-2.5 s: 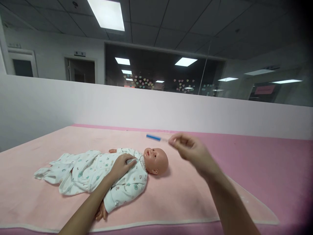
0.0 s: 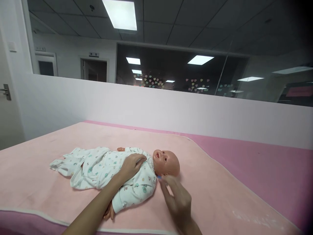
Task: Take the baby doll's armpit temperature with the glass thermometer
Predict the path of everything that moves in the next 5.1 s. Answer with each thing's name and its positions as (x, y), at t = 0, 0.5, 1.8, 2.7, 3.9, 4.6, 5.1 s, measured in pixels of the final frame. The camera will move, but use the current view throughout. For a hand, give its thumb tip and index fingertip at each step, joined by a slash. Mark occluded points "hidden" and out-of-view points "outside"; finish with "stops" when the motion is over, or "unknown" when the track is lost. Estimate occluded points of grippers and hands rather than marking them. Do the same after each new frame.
glass thermometer with blue cap: (162, 183) hidden (169, 194) stops
left hand: (143, 159)/(147, 160) (144, 164)/(146, 165) (133, 162)/(132, 164) (119, 169)/(121, 167) (120, 166)/(123, 165) (118, 164)/(122, 160) (115, 163)/(116, 163)
right hand: (164, 182)/(162, 179) (147, 167)/(145, 166) (139, 164)/(136, 164) (143, 161)/(139, 157) stops

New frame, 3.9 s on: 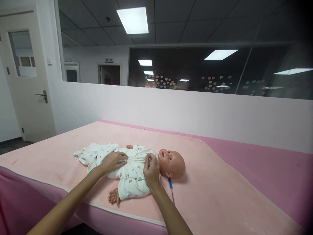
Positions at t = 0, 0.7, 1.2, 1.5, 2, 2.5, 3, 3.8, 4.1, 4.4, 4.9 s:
glass thermometer with blue cap: (172, 192) (172, 192) (172, 192) (172, 192) (172, 192) (172, 192) (172, 192) (172, 192) (172, 192) (171, 186) (177, 199)
left hand: (127, 161)/(130, 160) (126, 159)/(130, 156) (123, 157)/(124, 158) (122, 156)/(122, 158) (123, 157)/(123, 158) (123, 157)/(126, 157) (124, 160)/(127, 160) (121, 155)/(124, 155) (148, 151)/(153, 152) (150, 158)/(148, 159) (150, 148)/(150, 147)
right hand: (147, 158)/(147, 154) (147, 157)/(146, 154) (147, 157)/(147, 154) (147, 157)/(146, 154) (147, 157)/(146, 154) (147, 157)/(145, 157) (147, 157)/(144, 157) (149, 159)/(146, 155) (153, 162)/(148, 158) (168, 179)/(164, 176) (187, 205)/(185, 213)

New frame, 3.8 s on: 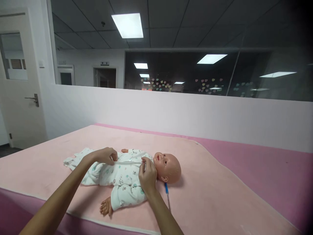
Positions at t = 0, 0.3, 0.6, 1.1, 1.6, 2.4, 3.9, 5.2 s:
glass thermometer with blue cap: (168, 198) (168, 198) (166, 191) (173, 204) (148, 156) hidden hidden hidden
left hand: (115, 160)/(118, 160) (143, 155)/(148, 155) (145, 162)/(143, 163) (145, 151)/(145, 150) (143, 151)/(140, 154) (142, 150)/(139, 156) (144, 155)/(138, 158) (143, 154)/(139, 158)
right hand: (144, 163)/(141, 159) (148, 167)/(143, 162) (163, 184)/(160, 181) (182, 211)/(181, 220) (153, 156)/(152, 162) (149, 156)/(145, 159) (173, 154)/(163, 159) (175, 154)/(168, 157)

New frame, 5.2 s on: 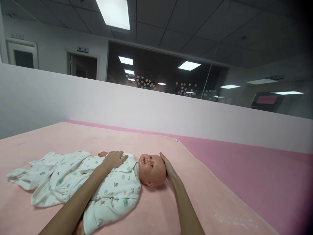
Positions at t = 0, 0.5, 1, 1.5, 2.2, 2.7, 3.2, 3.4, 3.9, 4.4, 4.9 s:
left hand: (127, 155)/(122, 159) (127, 155)/(124, 158) (169, 154)/(174, 149) (164, 167)/(170, 158) (159, 169)/(167, 153) unknown

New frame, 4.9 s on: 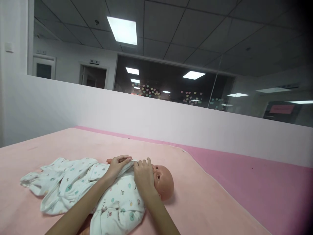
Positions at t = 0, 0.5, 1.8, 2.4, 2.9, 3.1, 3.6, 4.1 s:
glass thermometer with blue cap: hidden (145, 159) (135, 161) (134, 160) (133, 162) (133, 162) stops
left hand: (132, 158)/(132, 158) (129, 160)/(132, 159) (118, 156)/(118, 160) (119, 156)/(117, 159) (117, 159)/(115, 158) (116, 159)/(115, 158) (114, 159)/(113, 160) (113, 163)/(113, 161)
right hand: (137, 166)/(136, 168) (160, 160)/(155, 169) (149, 163)/(148, 176) (148, 161)/(145, 172) stops

